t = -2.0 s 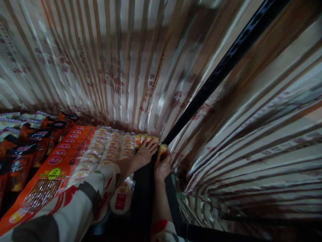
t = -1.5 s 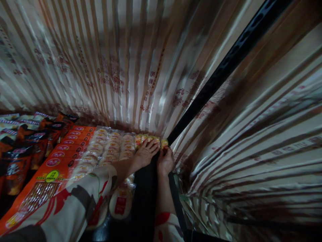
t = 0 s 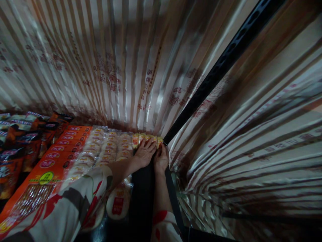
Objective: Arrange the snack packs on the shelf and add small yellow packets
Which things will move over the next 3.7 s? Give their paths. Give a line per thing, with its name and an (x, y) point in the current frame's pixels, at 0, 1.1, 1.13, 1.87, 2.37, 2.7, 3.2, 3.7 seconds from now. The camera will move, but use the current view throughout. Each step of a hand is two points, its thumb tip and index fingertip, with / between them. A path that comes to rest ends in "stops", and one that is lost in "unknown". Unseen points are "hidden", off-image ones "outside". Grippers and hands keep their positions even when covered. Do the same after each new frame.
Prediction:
left hand: (152, 153)/(157, 147) (139, 152)/(141, 143) (139, 151)/(141, 142) (137, 147)/(139, 138) (137, 148)/(140, 139) (139, 147)/(140, 138) (142, 153)/(143, 146) (149, 185)/(156, 173)
right hand: (161, 150)/(161, 144) (145, 147)/(148, 140) (145, 148)/(148, 140) (141, 149)/(147, 140) (151, 147)/(158, 142) (151, 148)/(157, 142) (153, 148)/(160, 143) unknown

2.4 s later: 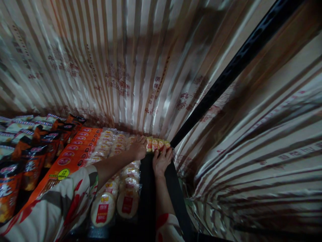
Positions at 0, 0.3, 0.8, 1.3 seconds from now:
left hand: (145, 150)/(148, 142) (146, 149)/(148, 141) (150, 156)/(151, 148) (158, 186)/(164, 176)

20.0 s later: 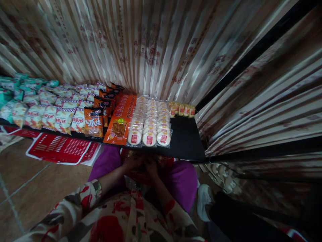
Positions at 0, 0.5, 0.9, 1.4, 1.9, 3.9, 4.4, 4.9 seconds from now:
small yellow snack packet: hidden (143, 162) (146, 163) (152, 161) (158, 157) (184, 118) (182, 113) (181, 112)
left hand: (142, 159)/(142, 161) (139, 159)/(144, 159) (142, 158)/(146, 161) (151, 156)/(151, 158) (159, 159)/(157, 159) (185, 125)/(185, 123) (183, 119)/(183, 118) (183, 120)/(181, 117)
right hand: (145, 161)/(143, 159) (148, 164)/(147, 156) (149, 166)/(148, 161) (155, 167)/(155, 166) (160, 165)/(161, 164) (185, 125)/(184, 125) (183, 119)/(182, 120) (181, 117)/(181, 117)

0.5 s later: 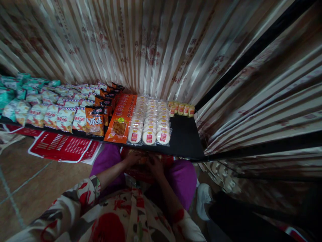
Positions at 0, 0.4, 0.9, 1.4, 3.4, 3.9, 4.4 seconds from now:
small yellow snack packet: (143, 160) (146, 161) (152, 159) (157, 155) (183, 117) (182, 112) (180, 111)
left hand: (139, 158)/(144, 157) (142, 157)/(146, 159) (150, 154)/(151, 156) (158, 157)/(157, 157) (184, 124)/(184, 122) (183, 118)/(183, 118) (183, 119)/(181, 116)
right hand: (148, 162)/(147, 155) (149, 164)/(148, 159) (155, 164)/(155, 164) (160, 163)/(160, 162) (184, 124)/(184, 124) (182, 118)/(182, 119) (181, 116)/(181, 116)

